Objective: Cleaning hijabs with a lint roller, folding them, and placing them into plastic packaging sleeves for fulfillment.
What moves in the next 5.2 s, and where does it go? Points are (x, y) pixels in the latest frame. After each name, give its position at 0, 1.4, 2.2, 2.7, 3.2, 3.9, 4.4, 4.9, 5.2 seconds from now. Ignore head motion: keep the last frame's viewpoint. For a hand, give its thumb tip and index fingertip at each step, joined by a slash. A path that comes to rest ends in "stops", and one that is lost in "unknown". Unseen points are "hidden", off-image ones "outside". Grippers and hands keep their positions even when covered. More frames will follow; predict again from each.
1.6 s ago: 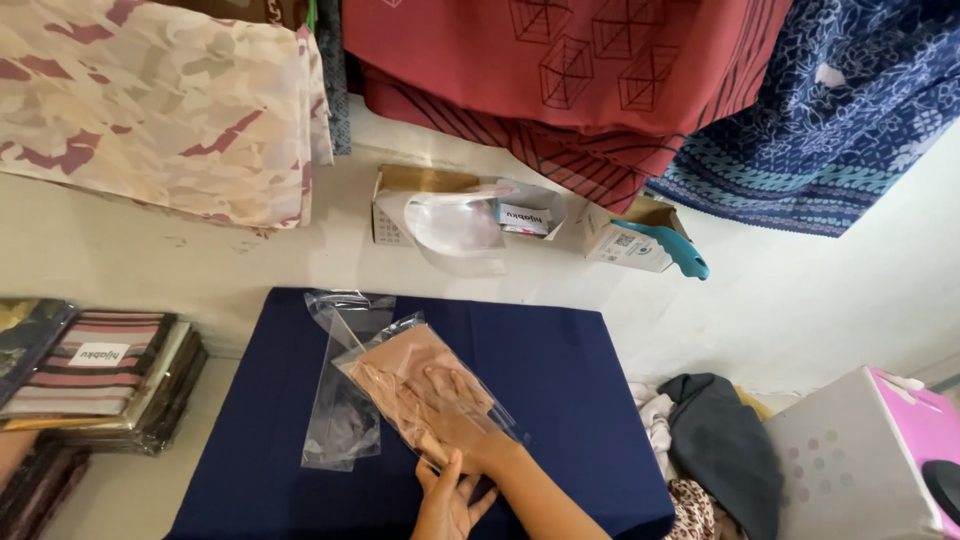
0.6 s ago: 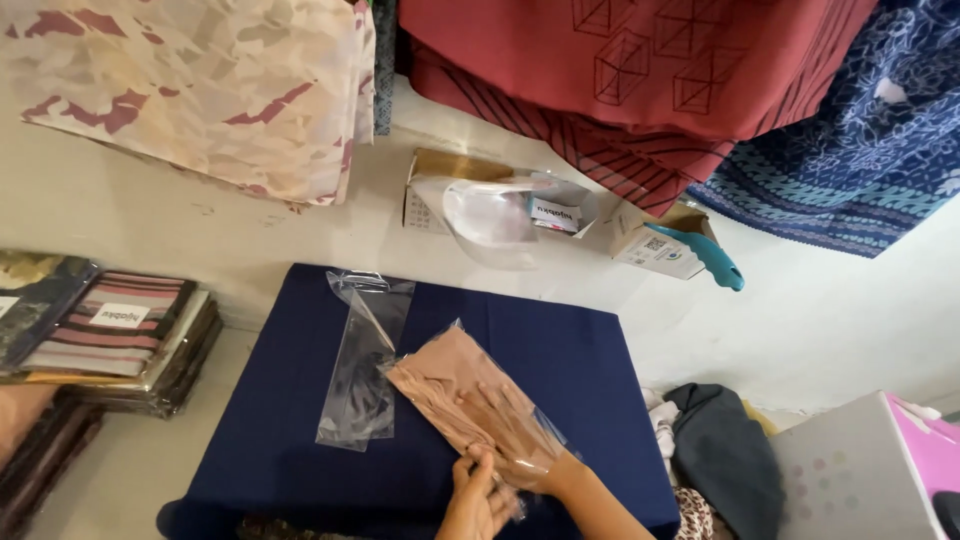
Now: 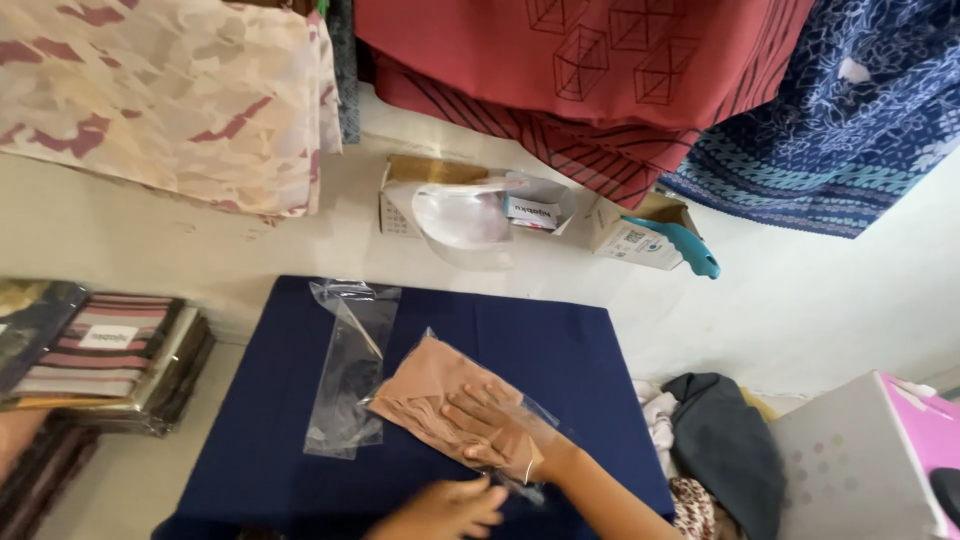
folded peach hijab: (447, 402) (454, 408) (461, 417) (538, 407) (510, 412) (440, 411) (452, 438) stops
clear plastic packaging sleeve: (465, 415) (478, 408) (483, 414) (559, 380) (516, 378) (469, 402) (489, 439) stops
left hand: (495, 494)/(486, 486) (468, 396)/(439, 356) (486, 382)/(468, 380) (532, 411)/(517, 393) (486, 410)/(484, 377) (503, 489)/(504, 441) (460, 425)/(449, 379) (470, 443)/(453, 390) (473, 442)/(455, 389)
right hand: (467, 456)/(447, 415) (598, 432)/(589, 427) (546, 444)/(545, 456) (554, 457)/(596, 385) (558, 427)/(567, 388) (521, 377)/(516, 352) (601, 391)/(577, 380) (570, 406)/(567, 369) (556, 402)/(548, 376)

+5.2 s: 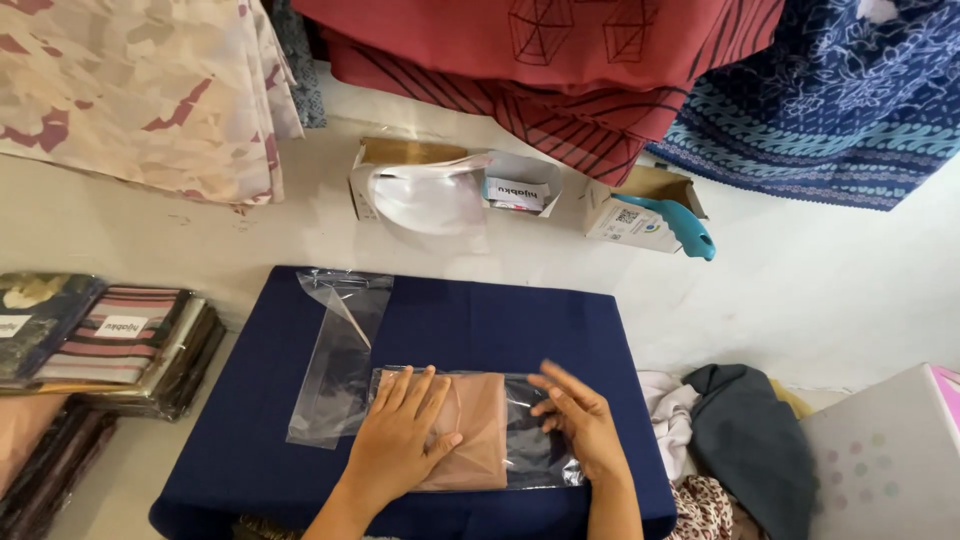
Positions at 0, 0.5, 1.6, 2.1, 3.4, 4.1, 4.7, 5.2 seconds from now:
folded peach hijab: (441, 430) (445, 432) (438, 431) (437, 434) (435, 408) stops
clear plastic packaging sleeve: (475, 430) (481, 433) (451, 430) (469, 436) (467, 414) stops
left hand: (461, 434)/(443, 380) (461, 441)/(445, 387) (465, 442)/(455, 389) (389, 366)/(389, 370) (453, 416)/(442, 371) (320, 352)/(316, 322) unknown
right hand: (552, 393)/(546, 366) (589, 390)/(576, 376) (497, 414)/(528, 368) (549, 423)/(568, 376) (577, 346)/(585, 319) (535, 204)/(518, 184) (534, 187)/(529, 179) (545, 190)/(546, 174)

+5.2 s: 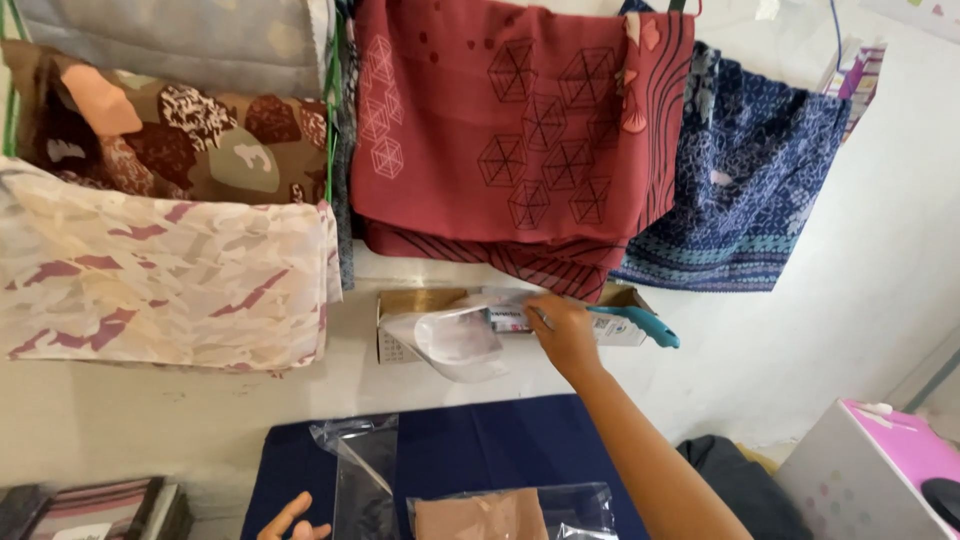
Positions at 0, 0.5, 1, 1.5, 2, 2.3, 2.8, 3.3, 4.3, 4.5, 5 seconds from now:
folded peach hijab: (480, 519) (480, 519) (480, 519) (476, 539) outside outside (495, 539) (493, 537) (500, 537) (491, 537) (484, 538)
clear plastic packaging sleeve: (513, 516) (513, 516) (513, 516) (506, 535) (511, 535) (515, 535) (525, 531) (519, 529) (525, 528) (517, 527) (507, 530)
white hijabku label card: hidden (629, 458) (558, 515) (576, 509) (555, 517) (543, 524) (535, 514) (515, 516) (504, 522) stops
left hand: (304, 522)/(302, 495) (327, 525)/(321, 506) outside/(436, 525) outside outside/(520, 497) outside/(525, 491) outside/(526, 490) outside/(521, 490) outside/(488, 505) outside/(484, 510) outside/(481, 507)
right hand: (531, 317)/(528, 305) (650, 462)/(635, 459) (585, 507)/(577, 508) (592, 516)/(591, 520) (571, 518)/(570, 525) (559, 519)/(558, 526) (551, 519)/(553, 526) (528, 523)/(526, 523) (527, 529)/(517, 504) (525, 526)/(520, 510) (516, 535)/(516, 518)

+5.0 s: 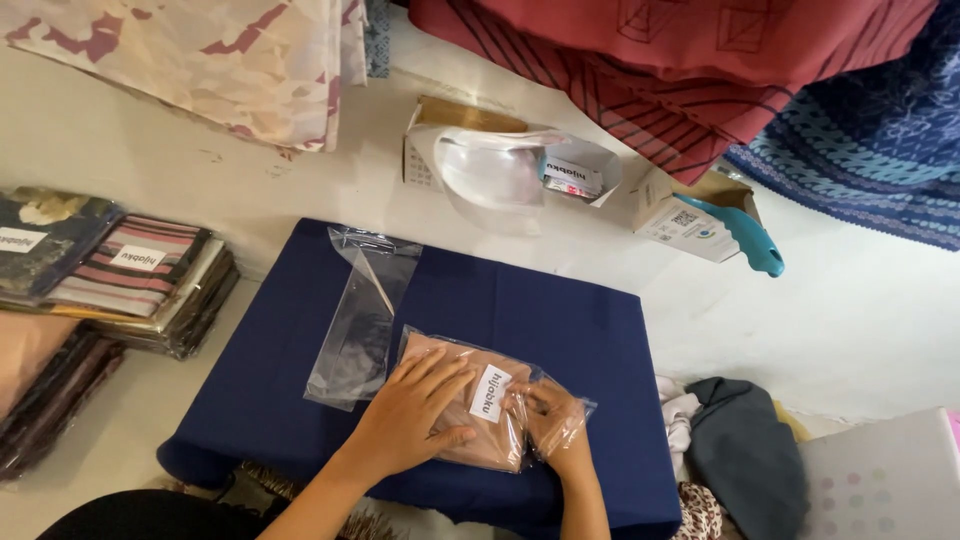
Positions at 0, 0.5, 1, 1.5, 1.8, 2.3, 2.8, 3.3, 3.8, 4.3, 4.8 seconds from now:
folded peach hijab: (462, 401) (463, 402) (463, 403) (462, 404) (461, 404) (466, 399) (466, 401) (525, 383) (557, 401) (534, 324) (488, 382)
clear plastic packaging sleeve: (487, 403) (488, 405) (487, 406) (485, 407) (484, 407) (494, 405) (500, 408) (557, 373) (571, 362) (535, 316) (482, 421)
white hijabku label card: (490, 393) (484, 396) (477, 395) (463, 399) (457, 397) (465, 392) (465, 388) (517, 375) (552, 426) hidden hidden
left hand: (478, 435)/(473, 369) (479, 435)/(471, 371) (478, 436)/(471, 373) (478, 436)/(472, 373) (478, 437)/(473, 372) (478, 433)/(477, 370) (527, 381)/(514, 362) (560, 341)/(552, 334) (531, 318)/(535, 310) (477, 346)/(483, 322) (422, 455)/(423, 445)
right hand: (503, 406)/(509, 391) (498, 409)/(507, 406) (497, 409)/(499, 395) (504, 423)/(489, 400) (509, 420)/(485, 393) (578, 424)/(565, 413) (589, 470)/(585, 450) (609, 441)/(620, 398) (645, 350)/(636, 332) (577, 361)/(583, 351) (530, 473)/(529, 466)

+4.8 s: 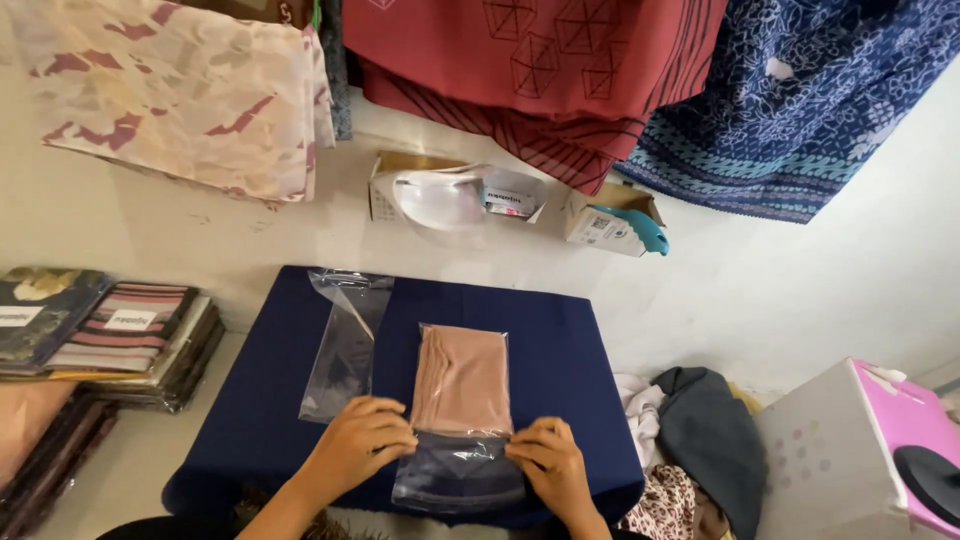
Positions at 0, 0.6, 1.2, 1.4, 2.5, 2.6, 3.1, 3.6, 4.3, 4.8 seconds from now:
clear plastic packaging sleeve: (461, 415) (458, 386) (457, 391) (455, 381) (457, 386) (457, 386) (457, 385) (454, 390) stops
left hand: (412, 451)/(412, 442) (409, 427)/(404, 425) (410, 428)/(401, 413) (409, 422)/(400, 403) (469, 364)/(458, 338) (468, 363)/(457, 339) (467, 363)/(456, 338) (463, 369)/(452, 342) stops
right hand: (509, 457)/(506, 451) (509, 425)/(506, 431) (465, 388)/(472, 359) (447, 367)/(465, 334) (461, 380)/(460, 340) (461, 379)/(460, 340) (458, 382)/(459, 341) (445, 386)/(461, 344) stops

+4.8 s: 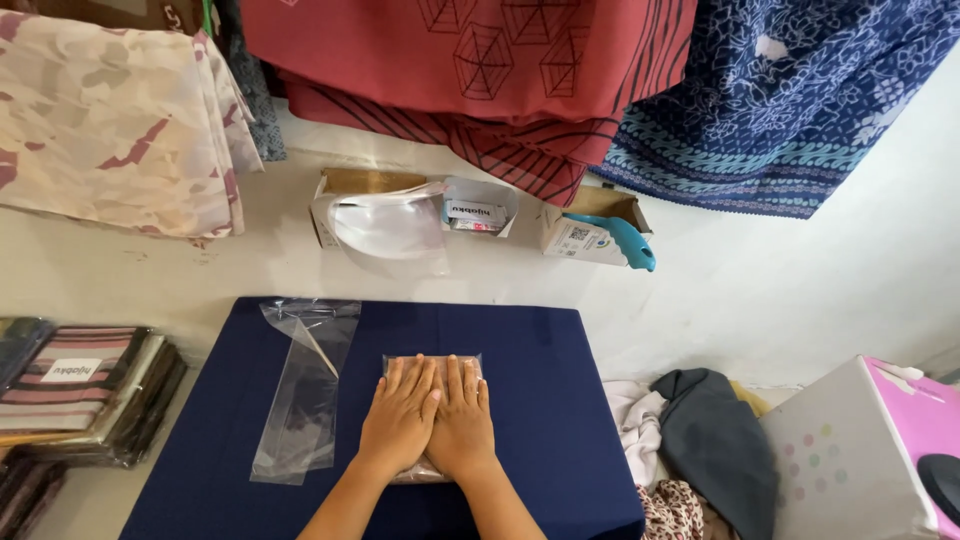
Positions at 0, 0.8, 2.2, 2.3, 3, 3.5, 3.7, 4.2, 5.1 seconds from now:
folded peach hijab: (430, 418) (433, 416) (439, 401) (437, 398) (435, 392) (432, 398) (440, 393) (445, 390) (461, 411)
clear plastic packaging sleeve: (430, 418) (433, 416) (439, 401) (437, 398) (435, 392) (432, 398) (440, 393) (445, 390) (461, 411)
left hand: (435, 394)/(427, 362) (435, 394)/(423, 360) (438, 388)/(431, 353) (438, 386)/(431, 352) (437, 376)/(432, 344) (426, 451)/(424, 427) (413, 457)/(415, 429) (410, 379)/(408, 367) (463, 397)/(452, 360)
right hand: (421, 412)/(438, 367) (423, 411)/(440, 363) (436, 383)/(446, 349) (435, 382)/(445, 347) (436, 377)/(445, 344) (434, 386)/(446, 350) (453, 399)/(460, 364) (485, 400)/(490, 392) (463, 394)/(477, 360)

